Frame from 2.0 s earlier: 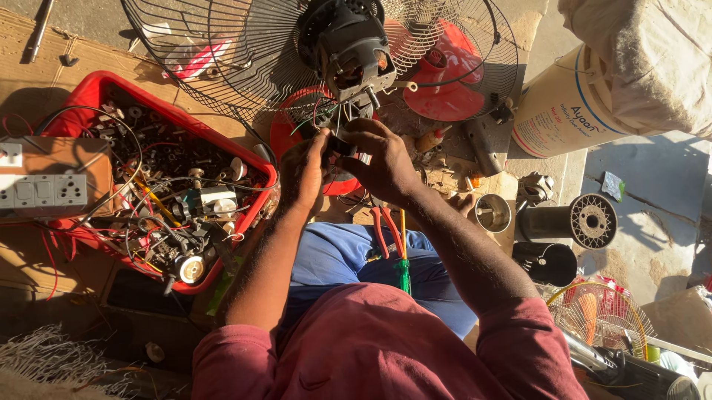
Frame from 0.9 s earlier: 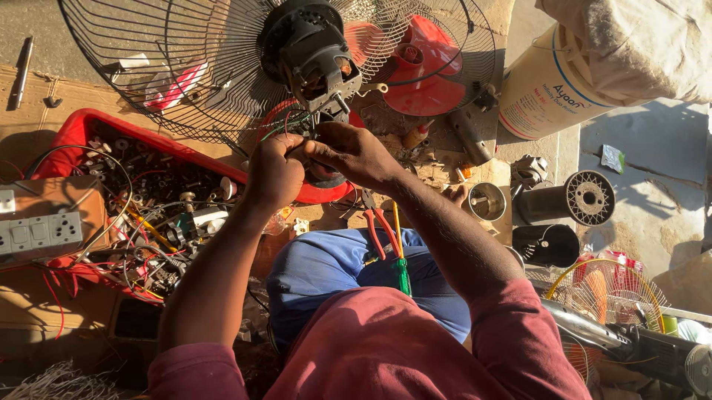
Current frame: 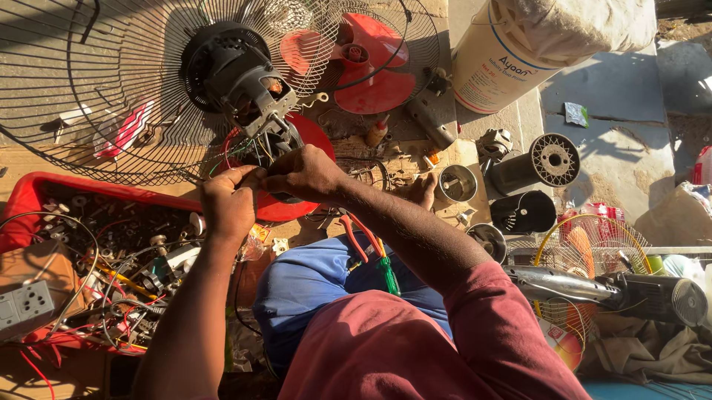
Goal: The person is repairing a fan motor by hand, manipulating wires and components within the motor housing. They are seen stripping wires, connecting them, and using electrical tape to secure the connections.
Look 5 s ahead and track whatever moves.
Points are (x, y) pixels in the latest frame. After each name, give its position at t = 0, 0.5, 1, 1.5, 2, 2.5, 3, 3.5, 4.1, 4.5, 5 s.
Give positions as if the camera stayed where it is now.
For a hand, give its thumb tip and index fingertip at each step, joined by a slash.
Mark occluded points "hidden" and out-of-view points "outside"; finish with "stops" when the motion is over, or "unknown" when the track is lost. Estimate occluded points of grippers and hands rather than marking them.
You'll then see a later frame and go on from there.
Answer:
roll of black electrical tape: hidden hidden (280, 186) (314, 229) (344, 267) stops
left hand: (262, 171)/(261, 164) (263, 177)/(262, 167) (255, 174)/(252, 168) (269, 171)/(259, 163) (271, 176)/(267, 170) (250, 182)/(258, 177) (250, 185)/(260, 170) (247, 193)/(260, 187) (248, 189)/(250, 176) (253, 190)/(268, 178) (257, 183)/(256, 185)
right hand: (269, 185)/(272, 185) (267, 189)/(263, 184) (265, 184)/(273, 180) (313, 267)/(310, 260) (330, 240)/(330, 225) (274, 168)/(248, 151) (267, 174)/(251, 149) (270, 173)/(257, 146) (275, 173)/(269, 157) (278, 173)/(273, 159) (283, 171)/(276, 158)

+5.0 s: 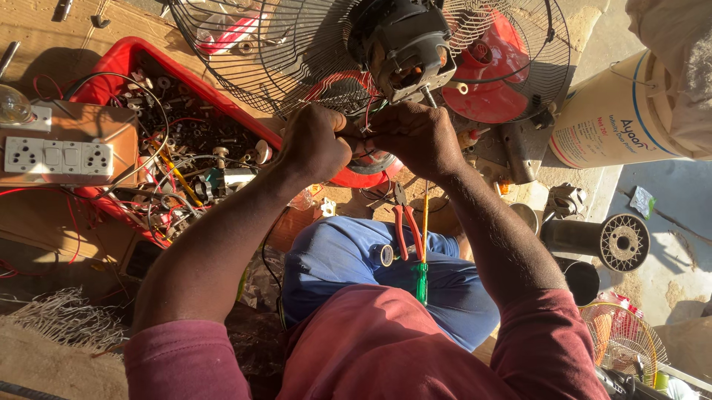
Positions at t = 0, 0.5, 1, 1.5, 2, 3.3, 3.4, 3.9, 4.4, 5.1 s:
bunch of coloured fan motor wires: (366, 116) (369, 117) (373, 122) (375, 122) (378, 122) (382, 116) (383, 118) (385, 124) (388, 143) (396, 150)
left hand: (340, 140)/(338, 142) (341, 147)/(348, 146) (361, 154)/(367, 163) (366, 167)/(379, 156) (369, 161)/(376, 158) (366, 164)/(375, 151) (361, 168)/(374, 147) (378, 178)/(372, 158) (377, 176)/(379, 168) (389, 195)/(397, 187)
right hand: (374, 141)/(373, 125) (384, 144)/(388, 109) (392, 141)/(380, 136) (385, 144)/(377, 143) (412, 121)/(392, 118) (384, 140)/(389, 133) (383, 138)/(396, 133) (389, 135)/(410, 131) (393, 172)/(385, 169) (403, 210)/(404, 202)

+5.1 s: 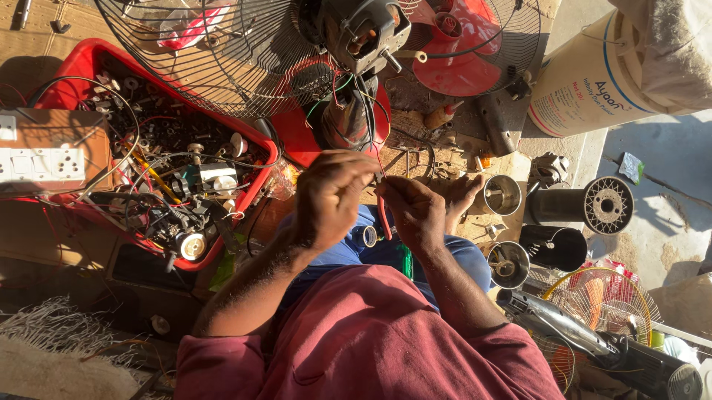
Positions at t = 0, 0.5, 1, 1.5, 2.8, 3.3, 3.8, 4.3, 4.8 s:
bunch of coloured fan motor wires: (368, 129) (358, 117) (352, 100) (363, 107) stops
left hand: (364, 174)/(370, 165) (353, 167)/(364, 160) (345, 163)/(355, 153) (359, 134)/(362, 127) (356, 140)/(355, 135) (359, 133)/(364, 127) stops
right hand: (383, 190)/(384, 183) (400, 148)/(398, 138) (358, 119)/(347, 115) (370, 144)/(372, 132) (375, 132)/(380, 123) (381, 131)/(381, 125) (371, 142)/(374, 134) (381, 142)/(382, 127) (377, 140)/(372, 137)

